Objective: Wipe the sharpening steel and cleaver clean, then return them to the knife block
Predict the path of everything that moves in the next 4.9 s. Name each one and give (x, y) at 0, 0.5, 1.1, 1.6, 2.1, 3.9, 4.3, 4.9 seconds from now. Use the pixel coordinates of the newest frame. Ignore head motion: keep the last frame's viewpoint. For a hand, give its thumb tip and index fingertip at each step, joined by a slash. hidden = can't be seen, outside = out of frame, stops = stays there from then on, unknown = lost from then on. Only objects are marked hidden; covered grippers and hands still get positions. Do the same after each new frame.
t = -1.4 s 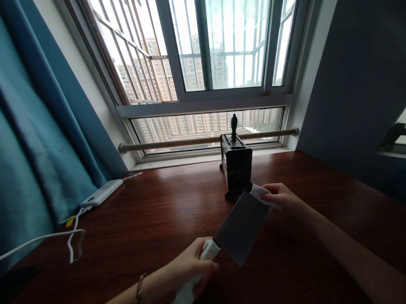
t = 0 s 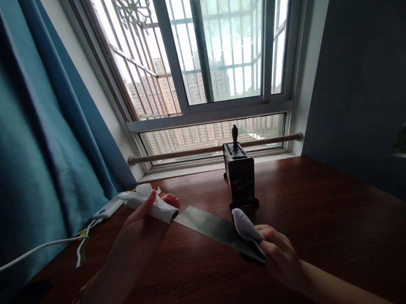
cleaver with white-wrapped handle: (193, 221) (153, 161) (203, 119) (212, 123) (217, 124) (227, 138) stops
white and black cleaning cloth: (247, 230) (230, 261) (233, 261) (234, 259) (233, 260) (234, 252) (241, 239) (219, 227)
left hand: (158, 196)/(157, 194) (108, 152)/(109, 165) (185, 107)/(187, 115) (201, 105)/(198, 119) (205, 108)/(203, 118) (231, 124)/(229, 136) (222, 138)/(221, 145) (209, 216)/(212, 208)
right hand: (261, 250)/(254, 249) (249, 270)/(244, 275) (249, 275)/(246, 276) (248, 274)/(246, 273) (250, 276)/(247, 274) (246, 267)/(245, 265) (247, 245)/(246, 237) (228, 219)/(231, 214)

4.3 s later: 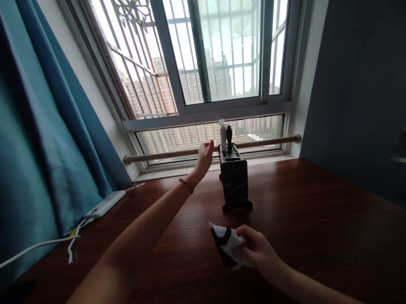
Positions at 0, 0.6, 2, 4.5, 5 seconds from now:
white and black cleaning cloth: (228, 245) (207, 232) (194, 216) (203, 213) (227, 207)
left hand: (214, 140)/(213, 147) (197, 220)/(202, 211) (181, 205)/(185, 198) (205, 233)/(202, 214) (192, 264)/(198, 228)
right hand: (234, 251)/(234, 243) (217, 223)/(221, 218) (199, 237)/(194, 228) (219, 214)/(214, 205) (219, 216)/(225, 202)

